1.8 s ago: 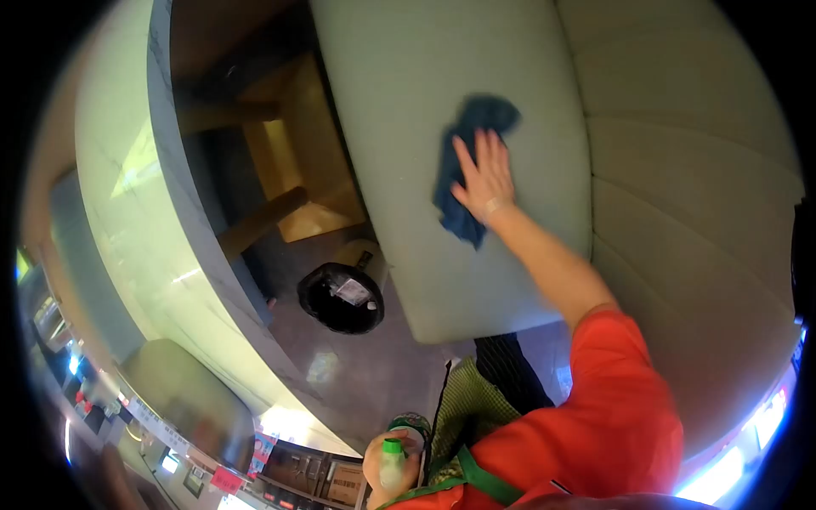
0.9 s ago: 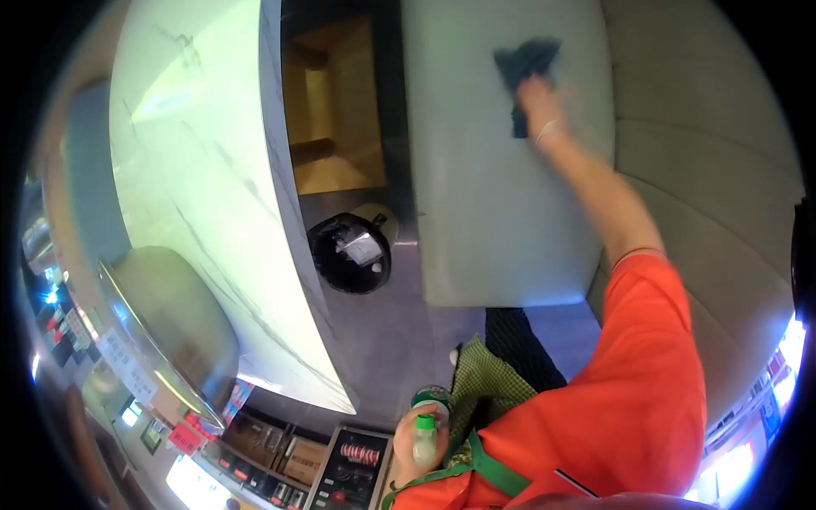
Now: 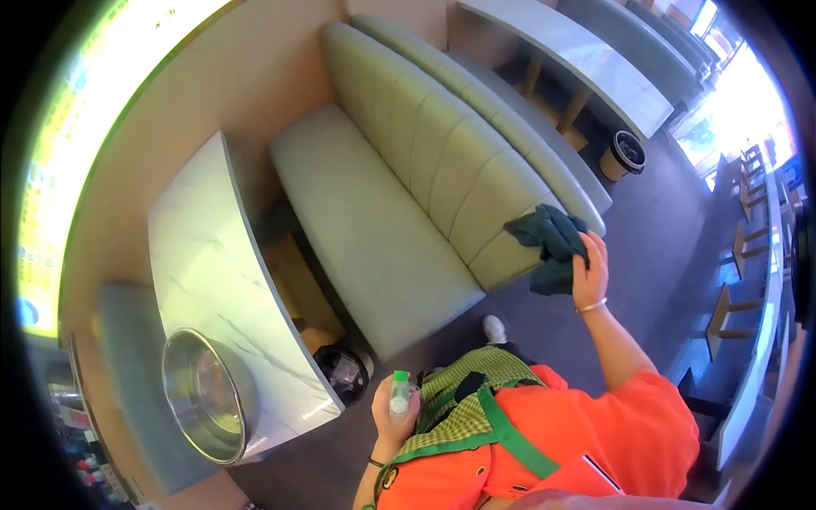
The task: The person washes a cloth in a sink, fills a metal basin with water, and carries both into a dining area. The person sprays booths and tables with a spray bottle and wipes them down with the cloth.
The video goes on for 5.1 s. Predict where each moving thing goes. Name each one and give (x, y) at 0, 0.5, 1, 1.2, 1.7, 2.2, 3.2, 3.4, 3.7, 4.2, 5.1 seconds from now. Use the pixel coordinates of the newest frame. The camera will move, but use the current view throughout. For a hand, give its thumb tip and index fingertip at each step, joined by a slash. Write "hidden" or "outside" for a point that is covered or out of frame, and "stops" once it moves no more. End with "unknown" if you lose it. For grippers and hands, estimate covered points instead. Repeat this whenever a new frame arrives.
dark blue cloth: (552, 242) (647, 183) (624, 204) (632, 181) (672, 162) (674, 150) (656, 106) (655, 104) (651, 100) (648, 100) (669, 126)
white spray bottle with green nozzle: (402, 397) (590, 266) (636, 194) (655, 172) (630, 209) (608, 165) (528, 80) (525, 75) (535, 78) (574, 101) (649, 199)
left hand: (413, 392)/(402, 378) (591, 265)/(578, 243) (641, 196)/(630, 180) (656, 173)/(646, 158) (617, 194)/(613, 195) (594, 147)/(590, 150) (514, 62)/(510, 65) (511, 56)/(508, 60) (523, 61)/(519, 64) (563, 88)/(560, 92) (635, 183)/(632, 187)
right hand: (580, 254)/(580, 235) (664, 178)/(660, 168) (639, 191)/(633, 190) (642, 169)/(635, 169) (677, 155)/(671, 156) (681, 144)/(676, 144) (664, 100)/(660, 101) (662, 98)/(659, 100) (657, 94)/(653, 96) (654, 94)/(649, 95) (675, 119)/(669, 119)

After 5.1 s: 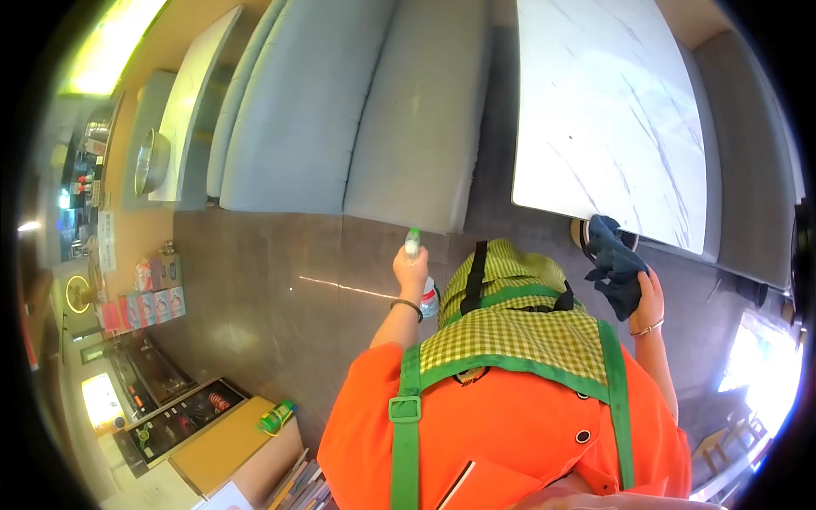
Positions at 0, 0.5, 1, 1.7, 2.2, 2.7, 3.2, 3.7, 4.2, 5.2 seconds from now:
dark blue cloth: (615, 265) (589, 314) (568, 340) (581, 347) (657, 399) (706, 377) (742, 369) (758, 358) (758, 346) (768, 313)
white spray bottle with green nozzle: (422, 283) (369, 289) (368, 306) (405, 313) (597, 333) (756, 304) (776, 289) (789, 275) (792, 237) (776, 157)
left hand: (422, 248)/(417, 248) (355, 258)/(352, 260) (363, 279)/(359, 280) (417, 295)/(410, 289) (617, 311)/(618, 301) (766, 299)/(766, 295) (785, 286)/(784, 282) (796, 273)/(794, 269) unknown
right hand: (639, 273)/(633, 261) (616, 315)/(610, 301) (594, 338)/(589, 326) (605, 352)/(602, 341) (676, 398)/(674, 391) (714, 390)/(713, 384) (747, 377)/(746, 373) (762, 361)/(760, 357) (763, 352)/(761, 347) (775, 324)/(772, 322)

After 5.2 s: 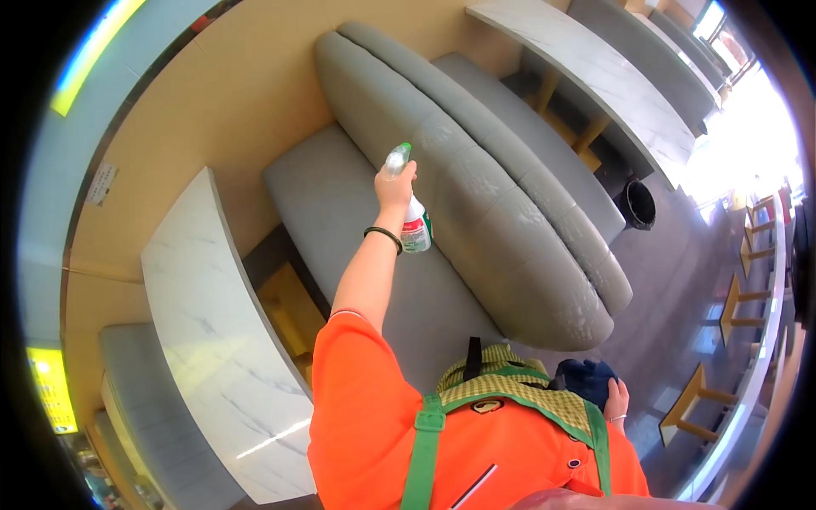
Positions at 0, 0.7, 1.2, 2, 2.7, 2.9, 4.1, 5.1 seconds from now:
dark blue cloth: (584, 380) (578, 372) (579, 367) (581, 366) (579, 371) (581, 371) (636, 384) (589, 433)
white spray bottle with green nozzle: (411, 213) (362, 147) (346, 124) (336, 104) (387, 123) (415, 156) (590, 366) (573, 453)
left hand: (415, 161)/(411, 166) (353, 97)/(351, 104) (331, 77)/(331, 84) (323, 56)/(318, 64) (402, 71)/(395, 76) (444, 107)/(434, 108) (617, 331)/(605, 328) (591, 447)/(584, 431)
right hand: (611, 379)/(608, 374) (606, 371)/(603, 367) (605, 364)/(602, 361) (604, 359)/(602, 355) (602, 364)/(600, 360) (603, 369)/(601, 365) (651, 378)/(647, 374) (591, 440)/(597, 424)

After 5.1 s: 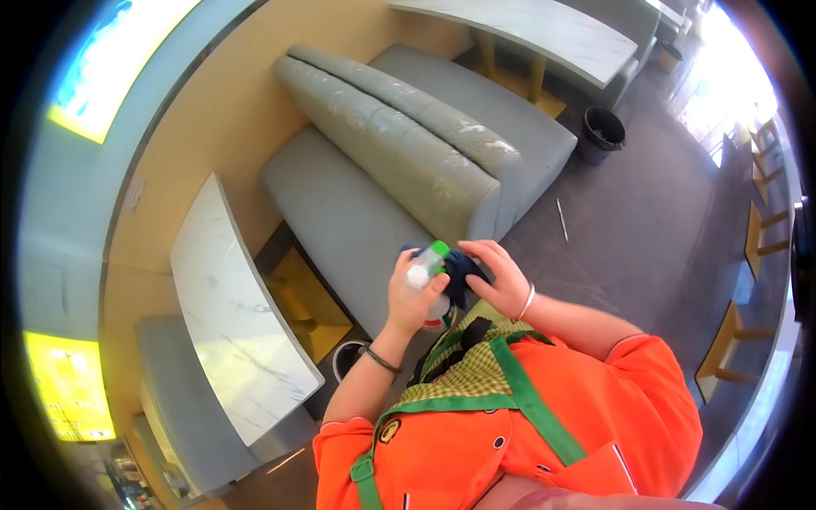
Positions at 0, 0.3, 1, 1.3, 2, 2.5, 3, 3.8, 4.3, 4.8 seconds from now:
dark blue cloth: (456, 272) (359, 306) (308, 379) (309, 388) (283, 356) (278, 353) (275, 343) (275, 336) (271, 337) (269, 339)
white spray bottle with green nozzle: (431, 291) (390, 307) (458, 317) (449, 306) (393, 212) (370, 187) (328, 149) (300, 133) (323, 138) (345, 168)
left hand: (451, 280)/(446, 266) (401, 312)/(380, 283) (305, 386)/(309, 378) (293, 396)/(297, 387) (271, 365)/(270, 358) (266, 362)/(266, 356) (267, 352)/(265, 347) (266, 349)/(265, 345) (263, 350)/(262, 345) (262, 354)/(261, 348)
right hand: (471, 288)/(461, 255) (385, 318)/(386, 284) (437, 300)/(440, 295) (427, 280)/(428, 275) (368, 188)/(372, 186) (345, 168)/(346, 166) (303, 137)/(308, 133) (276, 127)/(280, 124) (300, 137)/(304, 135) (320, 167)/(324, 164)

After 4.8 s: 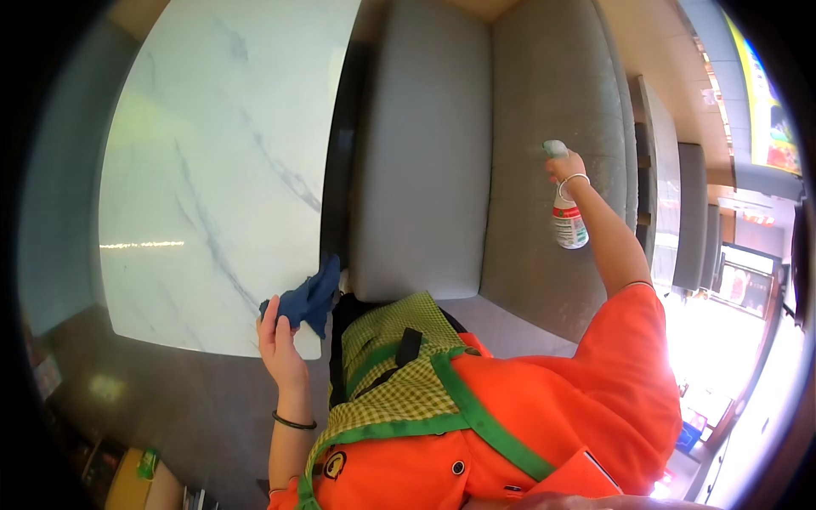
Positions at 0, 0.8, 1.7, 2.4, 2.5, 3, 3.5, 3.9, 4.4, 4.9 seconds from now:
dark blue cloth: (307, 298) (315, 325) (333, 294) (342, 291) (342, 295) (345, 321) (355, 329) (350, 369) (330, 431) (371, 419)
white spray bottle with green nozzle: (566, 209) (538, 256) (522, 85) (504, 145) (503, 171) (537, 165) (524, 245) (498, 288) (464, 352) (497, 349)
left hand: (282, 319)/(277, 298) (287, 361)/(283, 329) (315, 333)/(300, 305) (321, 334)/(306, 304) (319, 341)/(306, 311) (321, 369)/(306, 338) (332, 377)/(318, 345) (323, 412)/(311, 385) (314, 448)/(305, 428) (351, 443)/(345, 425)
right hand: (548, 162)/(549, 161) (541, 212)/(542, 207) (521, 46)/(522, 48) (485, 106)/(486, 107) (486, 131)/(487, 131) (533, 124)/(532, 124) (511, 204)/(509, 203) (484, 253)/(482, 247) (447, 324)/(451, 315) (493, 318)/(496, 311)

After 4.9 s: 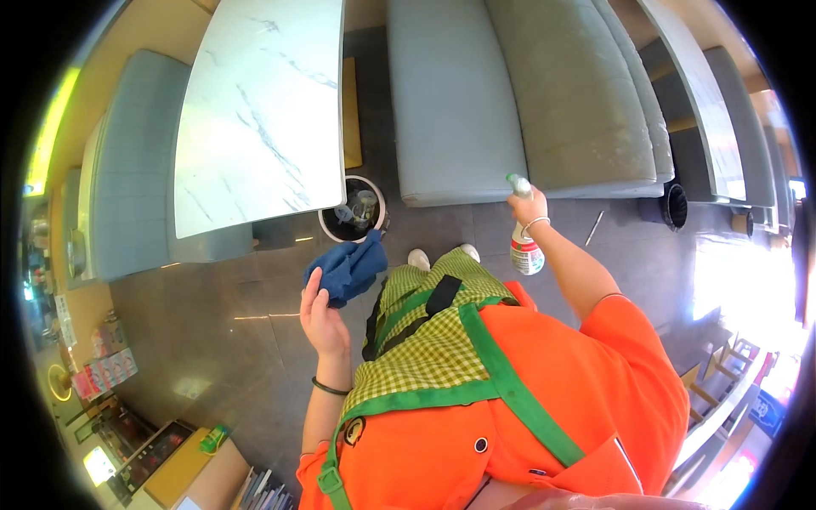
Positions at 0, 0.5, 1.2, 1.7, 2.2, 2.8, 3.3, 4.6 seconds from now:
dark blue cloth: (348, 268) (382, 287) (384, 281) (391, 279) (369, 309) (255, 302) (237, 325) (207, 244)
white spray bottle with green nozzle: (524, 237) (524, 201) (547, 184) (553, 86) (536, 58) (351, 135) (273, 144) (281, 139)
left hand: (324, 292)/(320, 270) (368, 302)/(360, 278) (365, 307)/(355, 286) (365, 315)/(353, 295) (343, 332)/(334, 313) (248, 307)/(239, 291) (228, 342)/(215, 330) (154, 339)/(150, 325)
right hand: (507, 197)/(513, 194) (509, 159)/(511, 162) (526, 140)/(530, 140) (537, 36)/(545, 40) (519, 8)/(524, 15) (331, 103)/(342, 92) (276, 154)/(288, 117) (202, 248)/(210, 237)

